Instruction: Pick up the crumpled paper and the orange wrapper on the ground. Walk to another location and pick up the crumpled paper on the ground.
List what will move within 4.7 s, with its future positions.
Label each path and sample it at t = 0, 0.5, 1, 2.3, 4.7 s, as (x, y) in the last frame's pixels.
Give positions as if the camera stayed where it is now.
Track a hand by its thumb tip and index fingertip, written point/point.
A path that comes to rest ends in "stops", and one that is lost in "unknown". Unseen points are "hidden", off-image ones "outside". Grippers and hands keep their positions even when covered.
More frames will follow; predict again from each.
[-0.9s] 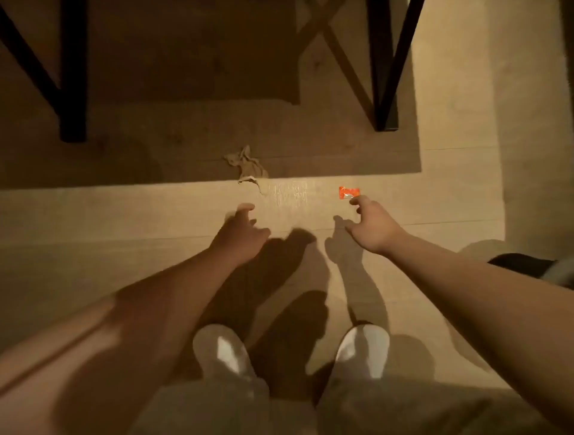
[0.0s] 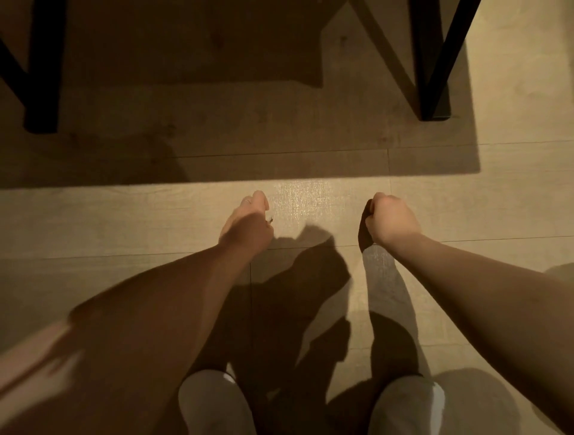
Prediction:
red-orange candy wrapper: (388, 230) (383, 249) hidden hidden hidden
left hand: (263, 222)/(267, 210) (259, 268)/(252, 244) unknown
right hand: (376, 215)/(376, 210) (395, 222)/(391, 232) unknown

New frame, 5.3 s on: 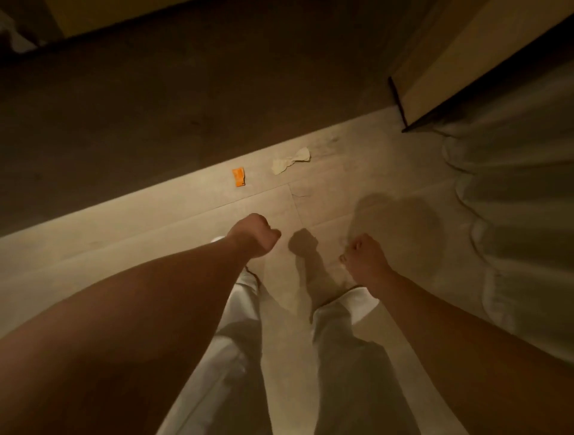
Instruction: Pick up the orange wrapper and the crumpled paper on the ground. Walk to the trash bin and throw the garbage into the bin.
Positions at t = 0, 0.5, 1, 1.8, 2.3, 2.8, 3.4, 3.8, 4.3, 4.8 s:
crumpled beige paper: hidden hidden hidden hidden (204, 253) (167, 284) outside outside outside outside
orange wrapper: (239, 177) (239, 177) (239, 177) (238, 186) (237, 191) (230, 252) outside outside outside outside
twisted beige paper: (291, 161) (291, 161) (291, 161) (291, 188) (293, 241) (258, 359) outside outside outside outside
left hand: (277, 228)/(265, 236) (222, 198)/(228, 198) (247, 173)/(229, 172) (242, 186)/(240, 200) (245, 199)/(241, 219) (218, 274)/(240, 263) outside outside outside outside
right hand: (346, 250)/(350, 252) (286, 178)/(291, 196) (278, 168)/(286, 147) (290, 181)/(292, 182) (307, 237)/(290, 239) (274, 360)/(274, 360) outside outside outside outside

